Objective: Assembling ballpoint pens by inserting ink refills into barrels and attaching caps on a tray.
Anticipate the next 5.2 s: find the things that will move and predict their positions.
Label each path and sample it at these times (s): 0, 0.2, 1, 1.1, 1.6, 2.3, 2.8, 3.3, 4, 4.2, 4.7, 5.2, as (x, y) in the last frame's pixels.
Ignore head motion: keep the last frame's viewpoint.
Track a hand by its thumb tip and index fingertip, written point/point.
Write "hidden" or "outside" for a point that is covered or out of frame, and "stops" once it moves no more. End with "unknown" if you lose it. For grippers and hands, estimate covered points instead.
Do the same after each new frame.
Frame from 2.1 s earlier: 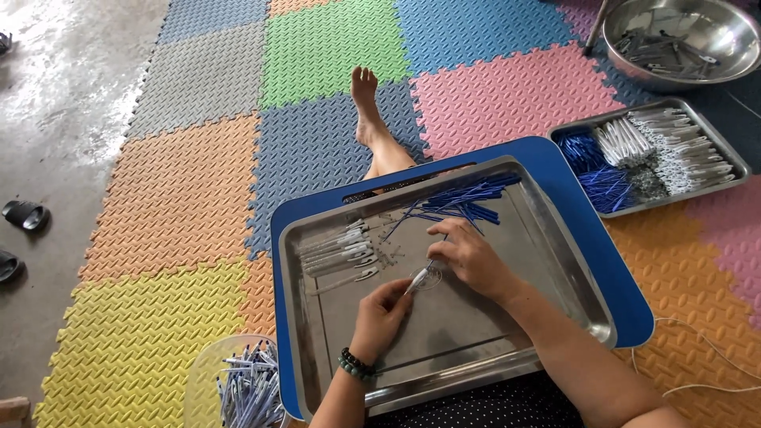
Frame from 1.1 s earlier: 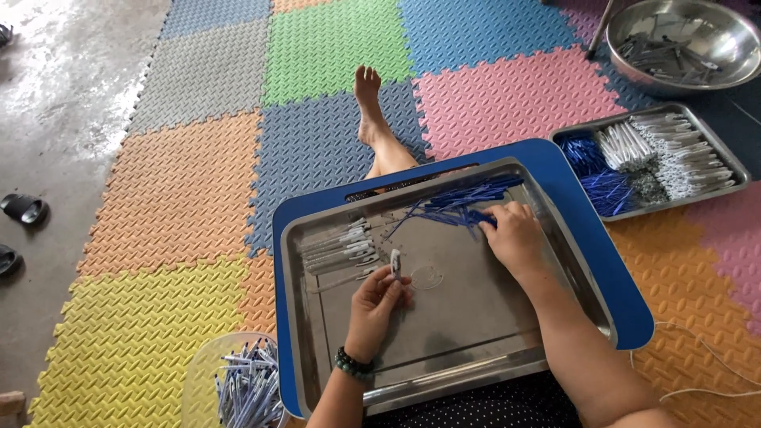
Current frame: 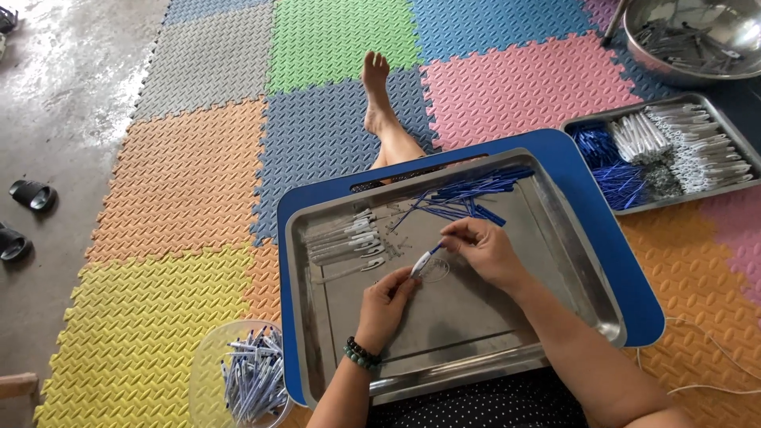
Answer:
clear pen barrel with white clip: (420, 266) (420, 266) (423, 269) (424, 270) (424, 270) (321, 263) hidden hidden hidden hidden hidden hidden
clear pen barrel with white clip: (357, 270) (357, 270) (357, 270) (357, 270) (357, 270) (357, 270) (357, 270) (365, 270) (416, 259) (418, 261) (414, 259) (404, 256)
left hand: (410, 283)/(416, 270) (410, 284)/(415, 274) (409, 283)/(415, 274) (411, 282)/(416, 275) (411, 283)/(415, 275) (319, 278)/(321, 264) (259, 317)/(252, 305) (362, 276)/(365, 266) (403, 273)/(408, 264) (405, 275)/(410, 265) (405, 274)/(413, 265) (398, 270)/(403, 261)
right hand: (446, 242)/(442, 234) (447, 240)/(443, 236) (438, 256)/(435, 265) (440, 256)/(437, 264) (436, 248)/(445, 273) (432, 250)/(434, 255) (419, 247)/(423, 245) (447, 248)/(439, 242) (440, 249)/(437, 245) (436, 251)/(433, 249) (455, 231)/(448, 226) (468, 235)/(462, 219)

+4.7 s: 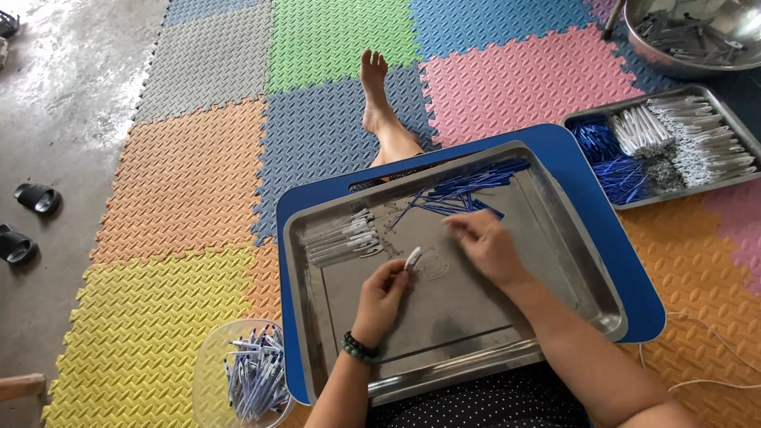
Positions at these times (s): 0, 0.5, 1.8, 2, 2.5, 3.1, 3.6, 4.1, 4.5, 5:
clear pen barrel with white clip: (411, 260) (402, 257) (413, 265) (417, 265) (419, 266) (417, 268) (389, 263) (395, 256) (401, 255) (395, 257)
blue pen cap: hidden hidden hidden hidden hidden hidden hidden (481, 212) (479, 212) (448, 274)
left hand: (404, 275)/(412, 265) (398, 270)/(402, 262) (407, 277)/(414, 267) (410, 279)/(417, 271) (413, 279)/(419, 270) (418, 281)/(423, 270) (394, 270)/(395, 253) (398, 270)/(396, 254) (402, 270)/(402, 254) (396, 272)/(395, 254)
right hand: (454, 230)/(446, 225) (467, 234)/(461, 218) (446, 239)/(440, 239) (444, 236)/(439, 236) (430, 252)/(430, 249) (427, 273)/(410, 247) (520, 203)/(514, 195) (499, 212)/(498, 209) (489, 222)/(485, 214) (455, 274)/(458, 270)

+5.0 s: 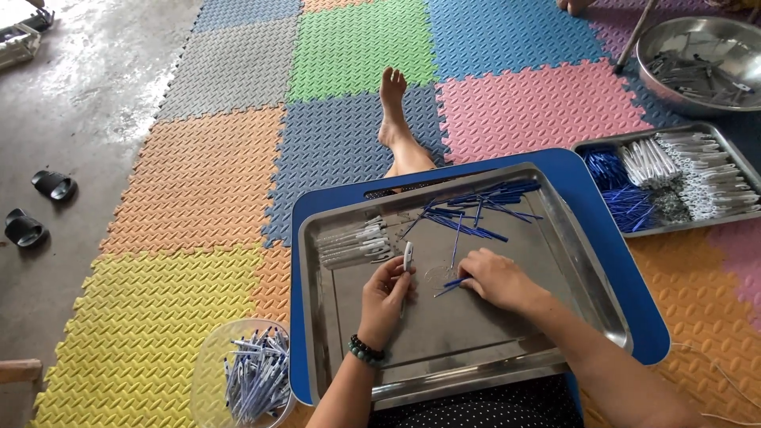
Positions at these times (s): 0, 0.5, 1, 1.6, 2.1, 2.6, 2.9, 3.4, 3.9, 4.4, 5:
clear pen barrel with white clip: (408, 259) (413, 260) (422, 264) (429, 269) (428, 267) (428, 271) (430, 271) (275, 279) hidden hidden hidden
clear pen barrel with white clip: hidden hidden hidden hidden hidden hidden hidden (363, 258) (363, 258) (373, 257) (428, 272)
blue pen cap: (455, 282) (440, 250) (443, 247) (448, 252) hidden hidden hidden hidden hidden hidden hidden
left hand: (406, 275)/(406, 257) (407, 276)/(411, 261) (413, 279)/(418, 265) (418, 283)/(421, 275) (413, 281)/(417, 274) (412, 282)/(417, 276) (418, 283)/(420, 279) (272, 295)/(268, 285) (290, 272)/(287, 256) (367, 252)/(372, 244) (429, 286)/(429, 268)
right hand: (463, 282)/(465, 278) (447, 255)/(442, 249) (451, 248)/(445, 248) (458, 243)/(455, 238) (444, 253)/(441, 254) (442, 260)/(441, 268) (443, 263)/(442, 267) (455, 262)/(451, 257) (459, 261)/(456, 254) (460, 254)/(454, 246) (448, 251)/(449, 244)

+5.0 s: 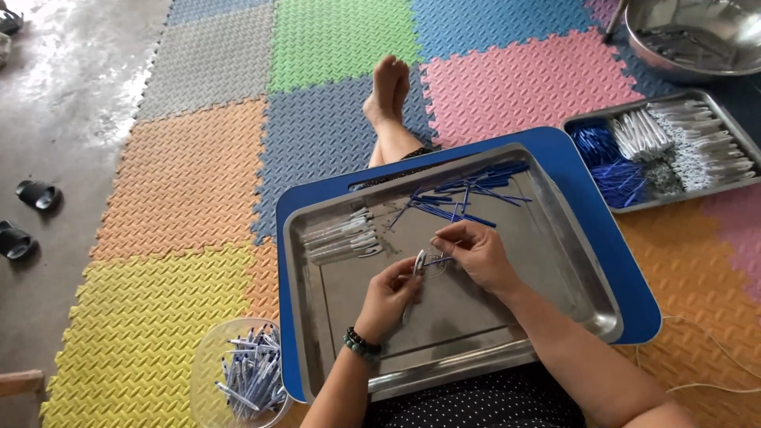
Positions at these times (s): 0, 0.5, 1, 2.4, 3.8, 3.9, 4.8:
clear pen barrel with white clip: (417, 267) (420, 270) (397, 264) (384, 260) (394, 254) (397, 256) (412, 263)
blue pen cap: hidden hidden hidden hidden (447, 206) (442, 217) (426, 239)
blue ink refill: (438, 262) (438, 262) (442, 261) (383, 241) hidden hidden hidden
left hand: (419, 281)/(418, 263) (420, 285)/(421, 267) (394, 273)/(382, 238) (384, 275)/(383, 247) (394, 267)/(394, 251) (394, 270)/(395, 254) (405, 279)/(410, 262)
right hand: (436, 245)/(437, 238) (430, 255)/(430, 251) (462, 259)/(461, 255) (393, 230)/(379, 231) (452, 215)/(444, 206) (446, 225)/(439, 219) (428, 248)/(426, 224)

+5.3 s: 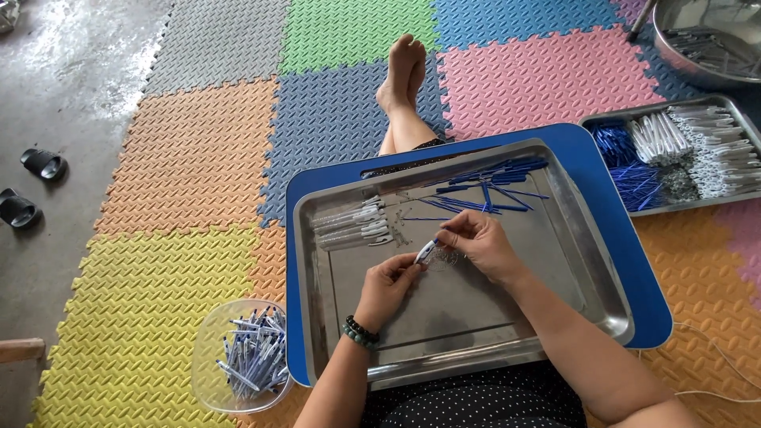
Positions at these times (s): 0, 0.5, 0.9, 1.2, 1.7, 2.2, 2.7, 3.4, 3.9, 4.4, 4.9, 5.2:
clear pen barrel with white clip: (424, 253) (425, 246) (427, 246) (426, 246) (400, 239) (246, 327) hidden hidden hidden hidden hidden hidden
clear pen barrel with white clip: hidden (357, 242) (357, 242) (357, 242) (357, 242) (357, 242) (357, 242) (368, 236) (435, 248) (433, 249) (419, 242) (424, 245)
blue ink refill: (467, 243) (467, 243) (467, 243) (467, 243) (467, 243) (467, 243) (467, 243) (467, 243) (467, 243) (469, 238) (470, 234) (455, 223)
left hand: (415, 268)/(421, 258) (405, 263)/(413, 255) (409, 262)/(415, 255) (407, 263)/(413, 256) (383, 264)/(393, 254) (248, 341)/(248, 336) (338, 250)/(339, 229) (361, 239)/(355, 234) (425, 271)/(428, 256) (421, 271)/(426, 256) (415, 263)/(416, 249) (421, 264)/(423, 250)
right hand: (442, 234)/(441, 225) (448, 224)/(443, 221) (443, 227)/(441, 228) (442, 230)/(440, 233) (442, 227)/(435, 222) (400, 196)/(398, 189) (416, 219)/(413, 214) (465, 226)/(458, 216) (450, 224)/(451, 219) (440, 238)/(440, 236) (475, 218)/(470, 222) (474, 218)/(468, 215)

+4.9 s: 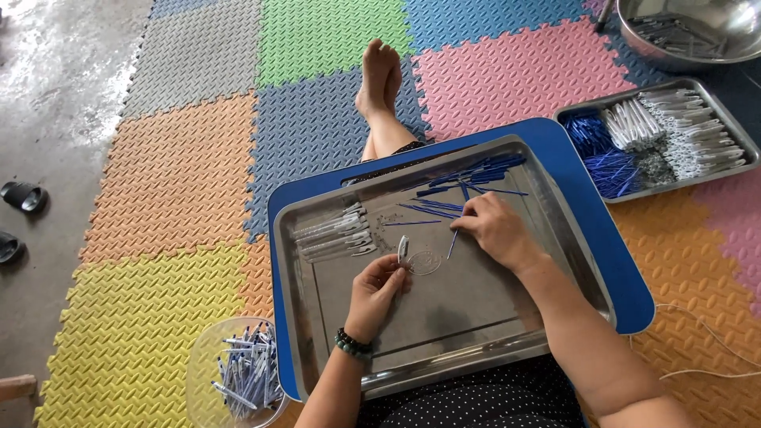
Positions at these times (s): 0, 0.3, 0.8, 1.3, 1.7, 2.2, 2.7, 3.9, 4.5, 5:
clear pen barrel with white clip: (402, 252) (408, 254) (410, 256) (418, 259) (395, 256) (388, 258) (390, 260) (412, 282) (399, 280) (411, 270)
blue ink refill: (455, 238) (438, 228) (435, 234) (411, 236) (391, 238) hidden hidden (442, 206) (447, 214) (434, 208)
left hand: (402, 272)/(403, 257) (408, 272)/(409, 259) (408, 276)/(409, 261) (411, 281)/(414, 267) (397, 268)/(399, 256) (392, 268)/(368, 234) (395, 269)/(365, 230) (412, 290)/(417, 262) (397, 269)/(399, 258) (413, 277)/(413, 253)
right hand: (459, 222)/(455, 226) (457, 222)/(450, 221) (452, 226)/(443, 225) (433, 243)/(416, 238) (487, 199)/(485, 195) (492, 199)/(489, 189) (480, 198)/(481, 196) (463, 158)/(462, 170) (463, 169)/(463, 181) (452, 159)/(451, 175)

